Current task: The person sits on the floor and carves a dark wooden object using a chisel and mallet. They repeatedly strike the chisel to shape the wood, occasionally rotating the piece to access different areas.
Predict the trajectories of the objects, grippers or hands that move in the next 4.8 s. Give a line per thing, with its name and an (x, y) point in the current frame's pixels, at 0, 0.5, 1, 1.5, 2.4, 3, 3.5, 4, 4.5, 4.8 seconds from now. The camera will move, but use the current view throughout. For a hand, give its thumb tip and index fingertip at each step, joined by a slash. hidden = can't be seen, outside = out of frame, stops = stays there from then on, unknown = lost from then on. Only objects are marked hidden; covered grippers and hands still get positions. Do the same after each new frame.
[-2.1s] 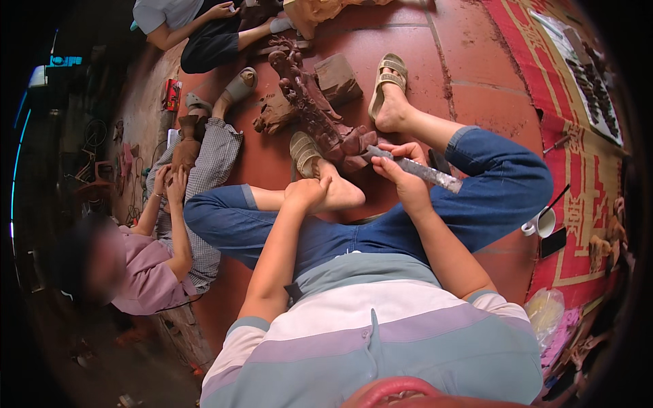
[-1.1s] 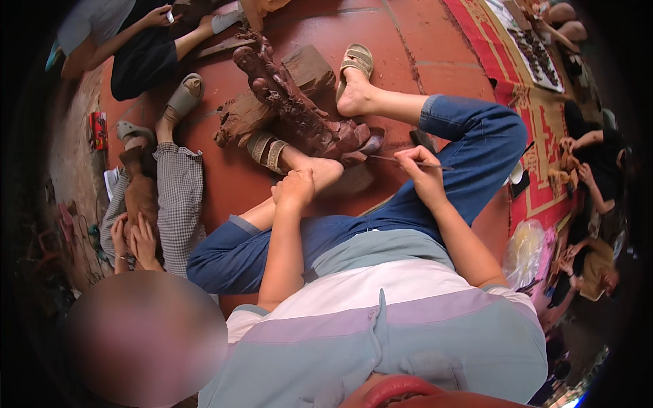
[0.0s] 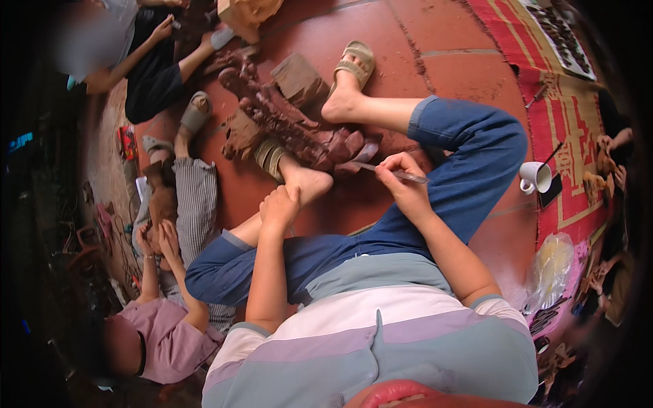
flat metal carving chisel: (390, 172) (340, 186) (334, 186) (329, 190) (329, 190) (328, 187) (329, 185) (332, 189) (327, 188) (334, 183)
left hand: (297, 189)/(284, 193) (330, 181)/(326, 165) (328, 175)/(323, 162) stops
right hand: (375, 171)/(382, 173) (329, 187)/(331, 179) (326, 189)/(325, 176) (324, 191)/(324, 184) (322, 191)/(321, 177) (324, 186)/(323, 179) stops

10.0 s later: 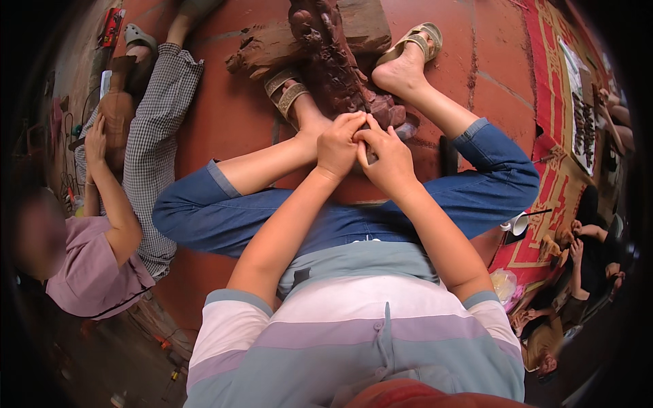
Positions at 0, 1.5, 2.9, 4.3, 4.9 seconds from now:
flat metal carving chisel: (368, 145) (372, 142) (355, 147) (363, 147) (356, 142)

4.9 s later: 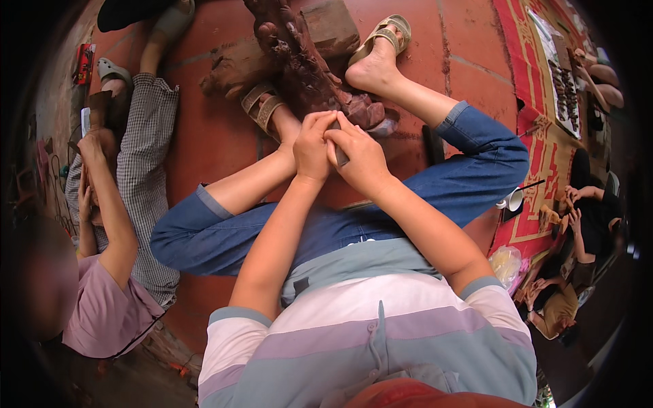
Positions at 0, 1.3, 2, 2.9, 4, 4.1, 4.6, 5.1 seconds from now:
flat metal carving chisel: (338, 146) (352, 148) (361, 144) (354, 146) (347, 149) (349, 137) (353, 137) (355, 137)
right hand: (329, 148)/(329, 136) (344, 151)/(341, 145) (349, 146)/(346, 140) (345, 147)/(342, 141) (336, 146)/(335, 143) (338, 140)/(335, 136) (340, 142)/(337, 136) (343, 141)/(340, 138)

